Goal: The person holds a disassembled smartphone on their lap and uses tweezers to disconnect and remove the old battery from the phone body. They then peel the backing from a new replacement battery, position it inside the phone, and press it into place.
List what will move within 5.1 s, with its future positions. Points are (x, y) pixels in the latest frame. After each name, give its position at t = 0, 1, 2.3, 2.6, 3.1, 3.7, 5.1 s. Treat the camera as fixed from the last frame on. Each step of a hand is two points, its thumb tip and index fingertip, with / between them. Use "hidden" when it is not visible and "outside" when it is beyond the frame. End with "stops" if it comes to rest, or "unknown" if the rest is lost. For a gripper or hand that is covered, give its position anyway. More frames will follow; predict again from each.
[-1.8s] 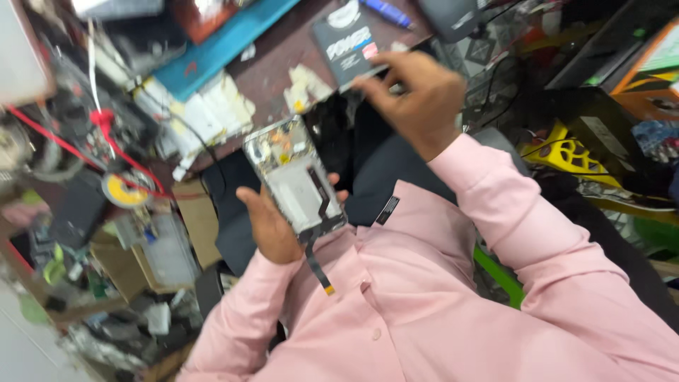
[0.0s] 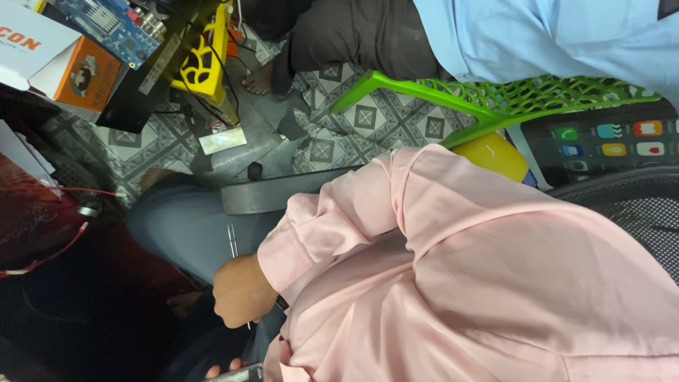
disassembled smartphone: (240, 375) (212, 352) (209, 358) (212, 360) (215, 362) (218, 354) (219, 351)
metal tweezers: (237, 265) (213, 288) (241, 316) (246, 333) (246, 338) (233, 329) (223, 313)
left hand: outside/(192, 340) (235, 375)/(211, 345) (254, 352)/(209, 360) (257, 354)/(209, 364) (273, 357)/(206, 376) (279, 349)/(211, 366) (272, 349)/(196, 379)
right hand: (241, 317)/(226, 315) (240, 296)/(215, 305) (242, 326)/(225, 324) (243, 339)/(235, 340) (241, 340)/(244, 345) (245, 324)/(255, 345) (221, 323)/(213, 322)

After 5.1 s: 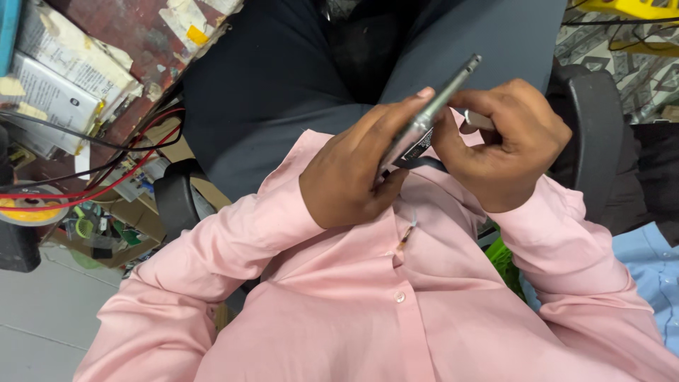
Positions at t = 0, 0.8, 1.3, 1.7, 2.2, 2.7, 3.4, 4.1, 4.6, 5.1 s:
disassembled smartphone: (428, 119) (412, 98) (295, 66) (304, 84) (321, 104) (341, 110) (397, 189) (399, 181) (332, 106) (349, 121)
metal tweezers: (476, 120) (467, 61) (471, 4) (461, 52) (506, 53) (504, 69) (442, 214) (379, 227) (391, 226) (443, 244)
left hand: (398, 174)/(416, 99) (407, 171)/(397, 72) (352, 166)/(320, 69) (345, 187)/(326, 87) (241, 98)/(348, 84) (260, 105)/(362, 87) (308, 265)/(380, 153) (306, 249)/(384, 151) (357, 183)/(352, 109) (366, 188)/(370, 130)
right hand: (443, 107)/(461, 103) (440, 80)/(442, 85) (446, 37)/(455, 64) (405, 82)/(423, 47) (455, 79)/(469, 57) (457, 91)/(472, 71) (453, 229)/(418, 180) (398, 244)/(366, 209) (401, 241)/(370, 207) (431, 234)/(409, 212)

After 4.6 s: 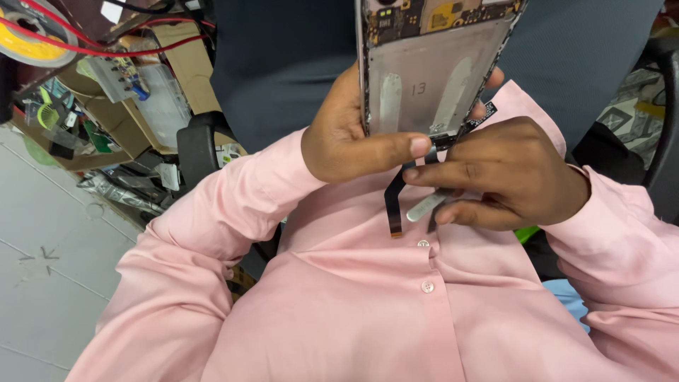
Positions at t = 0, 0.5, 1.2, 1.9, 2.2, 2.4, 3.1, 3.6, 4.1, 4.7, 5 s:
disassembled smartphone: (430, 48) (438, 72) (411, 58) (411, 62) (420, 67) (417, 69) (423, 67) (436, 56) (442, 52) (441, 52) (450, 59)
metal tweezers: (433, 203) (481, 236) (543, 170) (547, 171) (555, 129) (554, 129) (552, 152) (619, 90) (633, 118) (636, 149) (637, 149)
left hand: (422, 143)/(447, 59) (423, 154)/(461, 89) (422, 143)/(434, 61) (424, 148)/(433, 65) (424, 150)/(441, 58) (424, 150)/(440, 56) (428, 150)/(435, 55) (432, 150)/(432, 56) (432, 148)/(436, 52) (428, 144)/(441, 46) (386, 74)/(457, 58)
right hand: (438, 221)/(417, 176) (468, 223)/(456, 193) (519, 184)/(556, 169) (513, 181)/(535, 170) (530, 131)/(552, 123) (540, 138)/(572, 130) (535, 147)/(583, 143) (611, 124)/(622, 126) (630, 118)/(623, 130) (652, 110)/(625, 132) (664, 109)/(627, 136)

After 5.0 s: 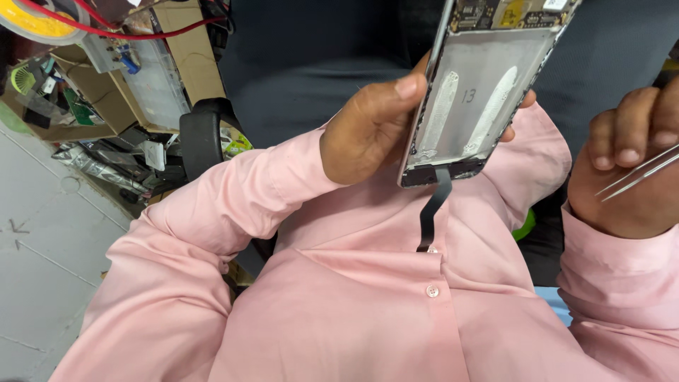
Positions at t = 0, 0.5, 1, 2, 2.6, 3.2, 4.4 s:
disassembled smartphone: (483, 66) (483, 69) (501, 63) (473, 45) (474, 55) (490, 69) (506, 50)
metal tweezers: (645, 172) (577, 154) (502, 135) (535, 160) (520, 153) (516, 120) (505, 133)
left hand: (417, 75)/(485, 64) (446, 106)/(491, 56) (458, 140)/(479, 43) (432, 56)/(483, 26) (453, 89)/(462, 1) (475, 113)/(478, 12) (476, 134)/(482, 11)
right hand: (678, 136)/(635, 158) (496, 174)/(523, 162) (456, 154)/(466, 143) (500, 174)/(501, 178) (466, 142)/(483, 118) (487, 146)/(491, 138) (465, 151)/(471, 141)

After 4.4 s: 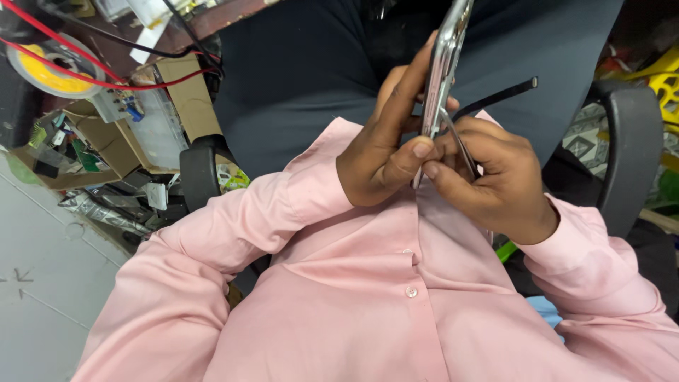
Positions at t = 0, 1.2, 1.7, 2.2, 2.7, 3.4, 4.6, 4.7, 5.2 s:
disassembled smartphone: (441, 80) (410, 43) outside (357, 37) (345, 28) (353, 34) outside stops
metal tweezers: (460, 146) (509, 141) outside outside outside outside (673, 17) outside outside
left hand: (425, 147)/(421, 51) (387, 102)/(390, 19) (274, 25)/outside (316, 43)/outside (300, 34)/outside (324, 25)/outside (614, 48)/outside (634, 24)/(594, 1) outside
right hand: (429, 164)/(433, 155) (477, 142)/(483, 167) outside/(529, 12) outside outside outside (595, 27)/(596, 32) (603, 24)/(604, 38) outside

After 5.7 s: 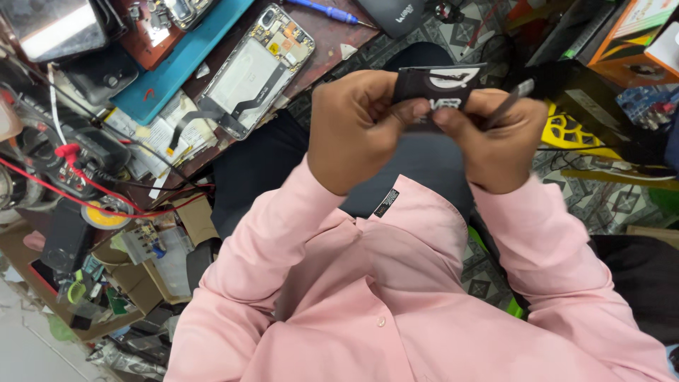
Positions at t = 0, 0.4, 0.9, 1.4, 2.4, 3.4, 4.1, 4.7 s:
metal tweezers: (506, 106) (504, 110) (520, 83) (492, 65) (514, 77) hidden (451, 65) (454, 76)
black POWER phone battery: (435, 98) (447, 87) (465, 74) (464, 66) (464, 62) (464, 88) (395, 103) (416, 71)
left hand: (421, 104)/(414, 93) (427, 97)/(418, 81) (434, 86)/(425, 65) (446, 81)/(441, 61) (441, 86)/(441, 51) (438, 101)/(445, 70) (372, 68)/(379, 71) (399, 89)/(388, 66)
right hand: (437, 112)/(441, 105) (444, 100)/(464, 96) (454, 95)/(466, 93) (438, 77)/(447, 55) (469, 87)/(475, 72) (487, 78)/(465, 83) (439, 76)/(432, 88) (414, 89)/(426, 80)

